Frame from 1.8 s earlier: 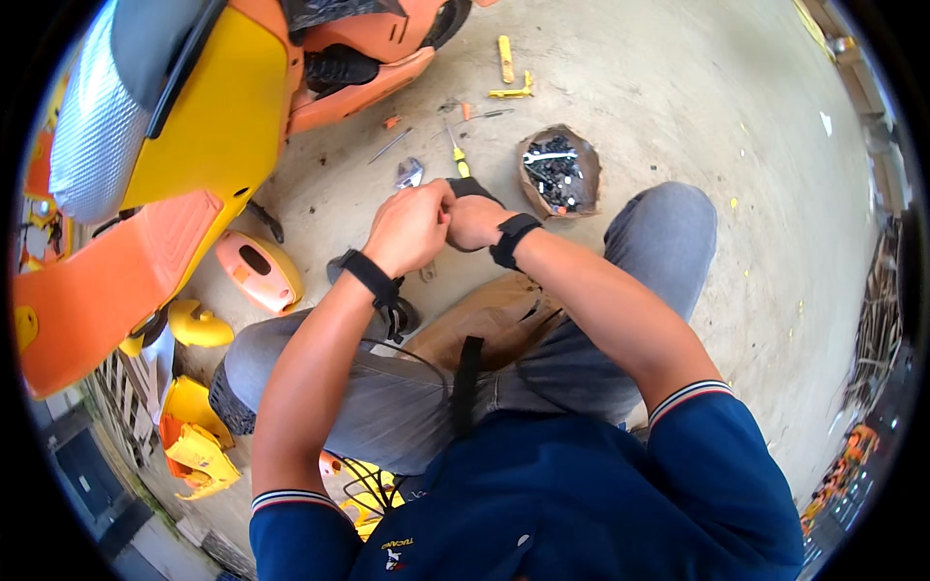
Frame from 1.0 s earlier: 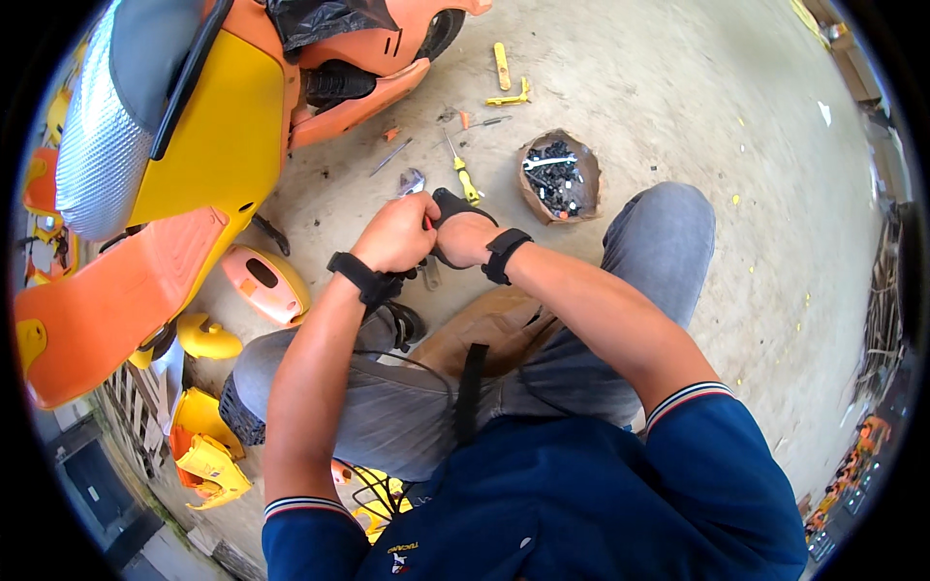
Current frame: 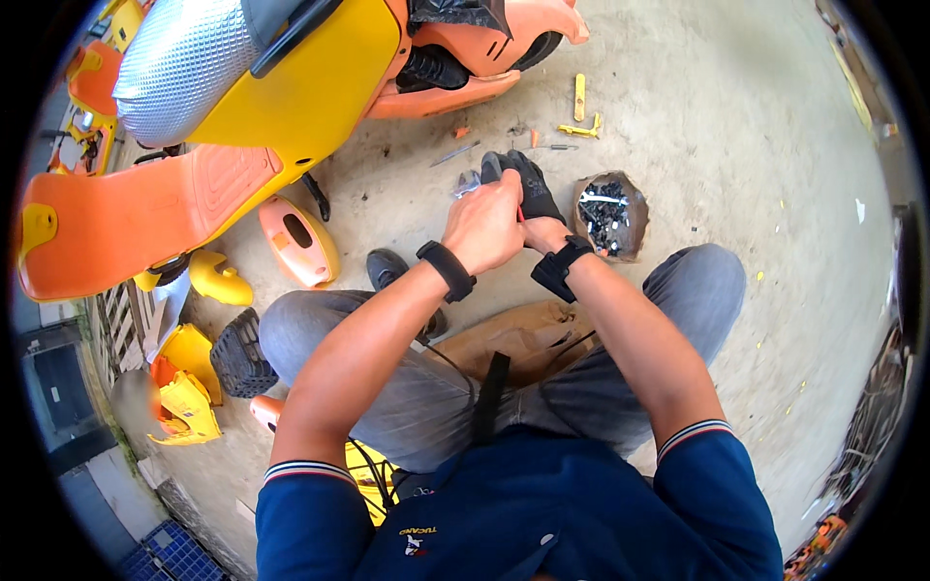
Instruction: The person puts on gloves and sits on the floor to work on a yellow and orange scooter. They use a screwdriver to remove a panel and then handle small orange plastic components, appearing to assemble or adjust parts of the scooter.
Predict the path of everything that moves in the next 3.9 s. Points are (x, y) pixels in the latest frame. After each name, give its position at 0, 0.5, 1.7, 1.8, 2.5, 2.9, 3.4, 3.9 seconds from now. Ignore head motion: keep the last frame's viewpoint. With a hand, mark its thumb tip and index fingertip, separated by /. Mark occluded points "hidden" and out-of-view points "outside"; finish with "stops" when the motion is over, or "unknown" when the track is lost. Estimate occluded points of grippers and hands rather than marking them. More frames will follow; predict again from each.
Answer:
left hand: (516, 223)/(513, 199) (556, 204)/(549, 185) (584, 148)/(576, 136) (546, 148)/(535, 133) (573, 193)/(570, 196) (474, 135)/(495, 136) (388, 98)/(411, 103) (440, 156)/(442, 155)
right hand: (494, 204)/(497, 164) (550, 127)/(535, 118) (530, 116)/(510, 114) (529, 116)/(508, 116) (542, 114)/(517, 123) (517, 170)/(484, 191) (523, 177)/(514, 177) (525, 147)/(545, 135)

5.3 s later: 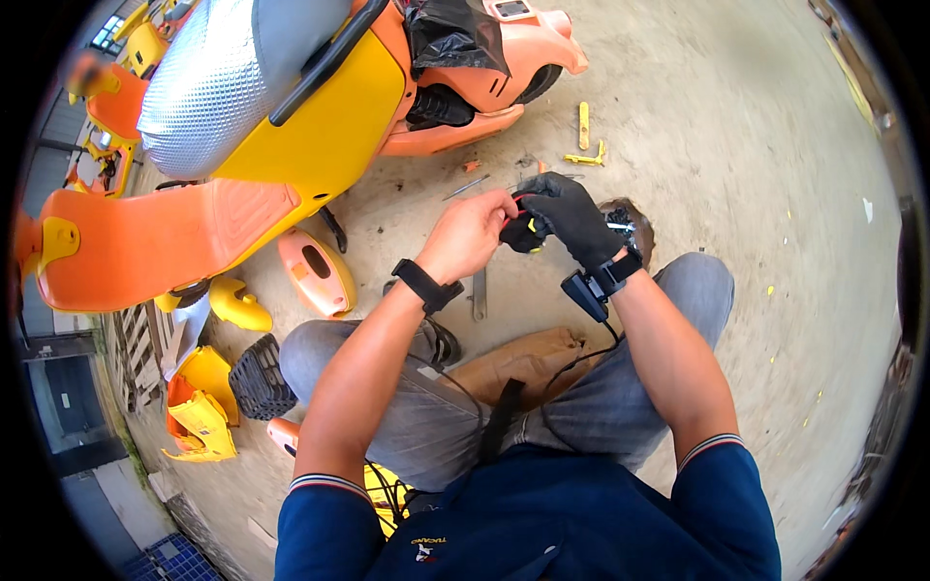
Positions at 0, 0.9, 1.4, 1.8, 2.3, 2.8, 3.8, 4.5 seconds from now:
left hand: (497, 214)/(507, 211) (505, 205)/(487, 215) (504, 228)/(506, 219) (512, 255)/(517, 218) (526, 270)/(520, 271) (504, 236)/(512, 235) (466, 224)/(474, 212) (468, 218)/(498, 216)
right hand: (528, 197)/(521, 196) (528, 180)/(513, 201) (510, 204)/(504, 208) (512, 228)/(515, 219) (521, 218)/(519, 199) (504, 228)/(496, 220) (465, 241)/(466, 236) (449, 277)/(457, 273)

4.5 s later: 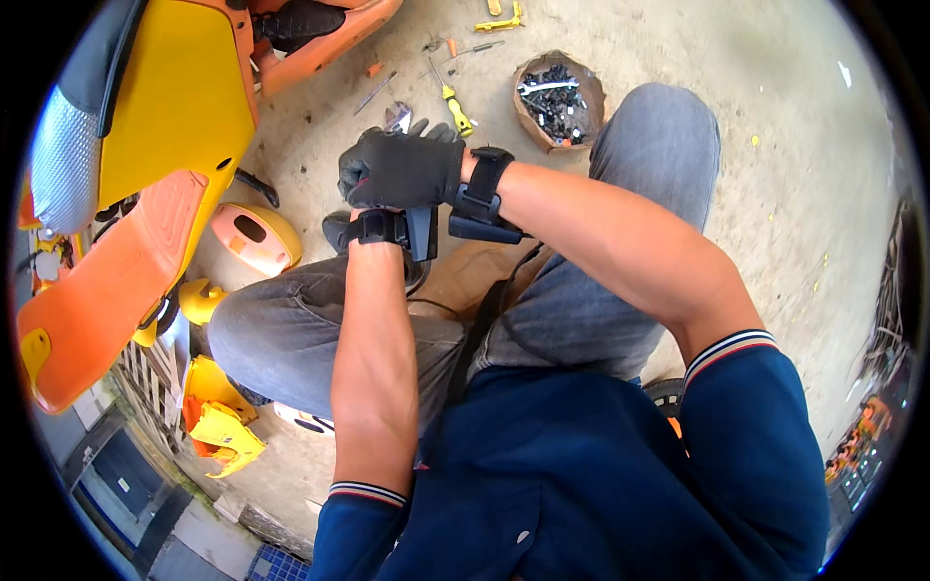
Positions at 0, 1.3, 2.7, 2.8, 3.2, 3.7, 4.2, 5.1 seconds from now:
left hand: (365, 122)/(402, 109) (370, 129)/(415, 110) (333, 135)/(377, 105) (342, 130)/(389, 106) (386, 119)/(390, 107) (405, 156)/(407, 161) (424, 156)/(435, 168) (430, 191)/(429, 189)
right hand: (355, 197)/(365, 189) (374, 206)/(377, 197) (423, 194)/(422, 206) (428, 200)/(424, 210) (447, 215)/(434, 215) (464, 49)/(451, 57) unknown

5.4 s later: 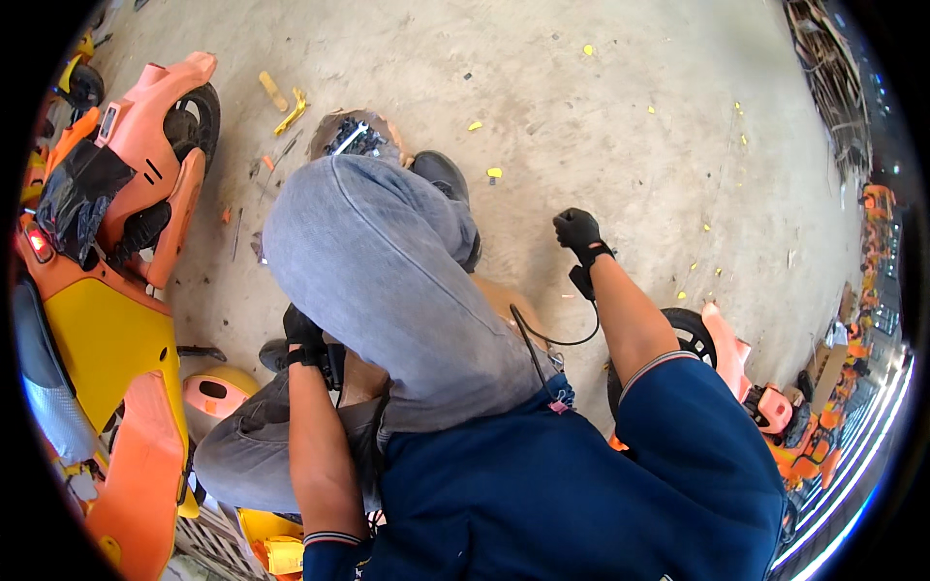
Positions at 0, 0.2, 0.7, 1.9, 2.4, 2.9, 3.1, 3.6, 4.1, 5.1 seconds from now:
small yellow plastic cap: (494, 173) (494, 173) (494, 173) hidden hidden hidden (102, 341) (133, 262) (157, 211) (199, 148)
left hand: (314, 299)/(315, 294) (307, 303)/(312, 297) (308, 315)/(321, 310) (261, 262)/(271, 256) (254, 254)/(261, 251) (274, 249)/(280, 250) (265, 266)/(273, 266) (256, 266)/(264, 264) (266, 253)/(275, 250) (188, 234)/(202, 229)
right hand: (555, 220)/(556, 224) (529, 192)/(532, 194) (491, 156)/(493, 140) (390, 77)/(378, 79) outside unknown

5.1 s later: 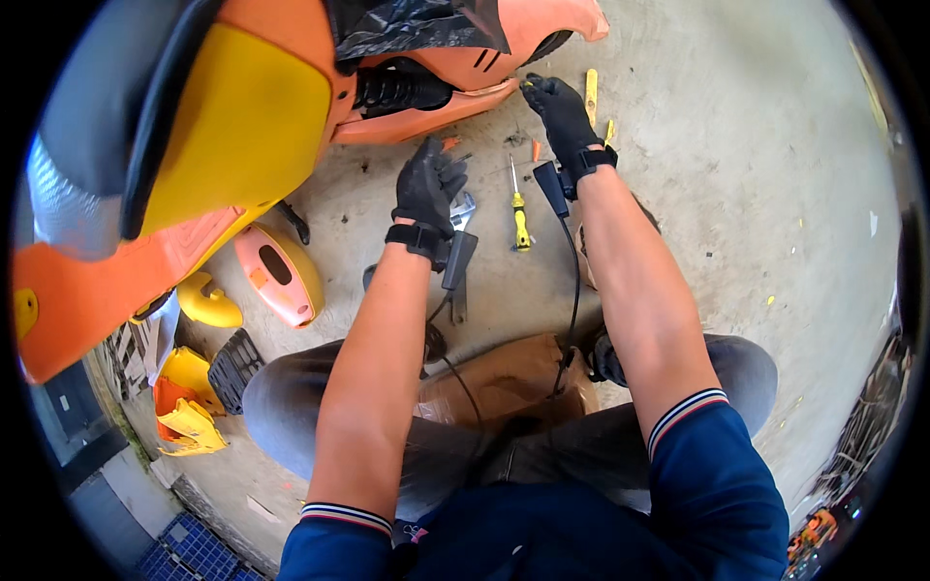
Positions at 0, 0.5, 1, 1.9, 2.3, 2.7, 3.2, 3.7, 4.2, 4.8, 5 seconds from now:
small yellow plastic cap: (527, 84) (518, 84) (523, 163) (441, 205) (406, 197) (404, 180) (429, 189) (406, 191) (304, 174) (309, 153) (304, 158)
left hand: (431, 139)/(441, 144) (430, 114)/(436, 120) (409, 163)/(414, 165) (429, 208)/(434, 205) (386, 209)/(398, 197) (379, 192)/(396, 174) (399, 200)/(418, 181) (384, 204)/(397, 185) (283, 177)/(295, 168) (285, 174)/(297, 157) (284, 190)/(293, 166)
right hand: (528, 89)/(525, 84) (518, 89)/(518, 84) (520, 161)/(516, 161) (452, 207)/(444, 202) (614, 208)/(614, 202) (522, 217)/(523, 213) (599, 195)/(601, 193) (591, 237)/(604, 224) (588, 223)/(593, 201) (503, 179)/(501, 166) (431, 168)/(422, 171)

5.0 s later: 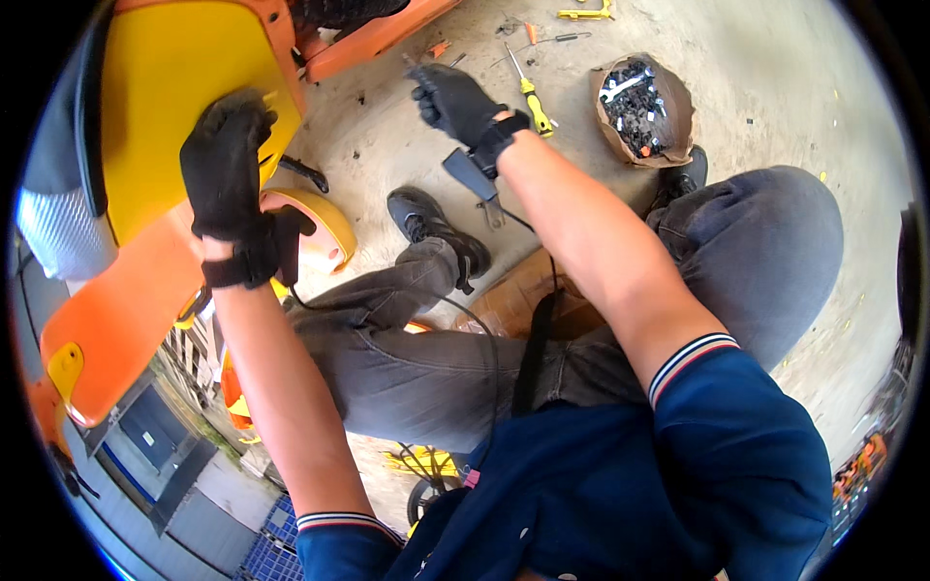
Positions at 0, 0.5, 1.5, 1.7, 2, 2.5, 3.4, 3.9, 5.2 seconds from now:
small yellow plastic cap: (270, 97) (275, 97) (284, 97) (286, 95) (288, 93) (292, 97) (297, 91) stops
small dark metal screw: (410, 61) (385, 63) stops
left hand: (259, 134)/(262, 110) (266, 129)/(269, 110) (269, 121)/(273, 104) (270, 124)/(275, 104) (277, 126)/(279, 102) (268, 117)/(281, 101) (276, 106)/(289, 94) (278, 109)/(289, 94) (285, 101)/(291, 91)
right hand: (417, 71)/(409, 78) (394, 68)/(379, 83) (395, 59)/(374, 75) (392, 62)/(378, 83) (389, 61)/(385, 80) (396, 66)/(401, 72) (394, 67)/(388, 78) (391, 71)/(390, 75) (398, 67)/(394, 72)

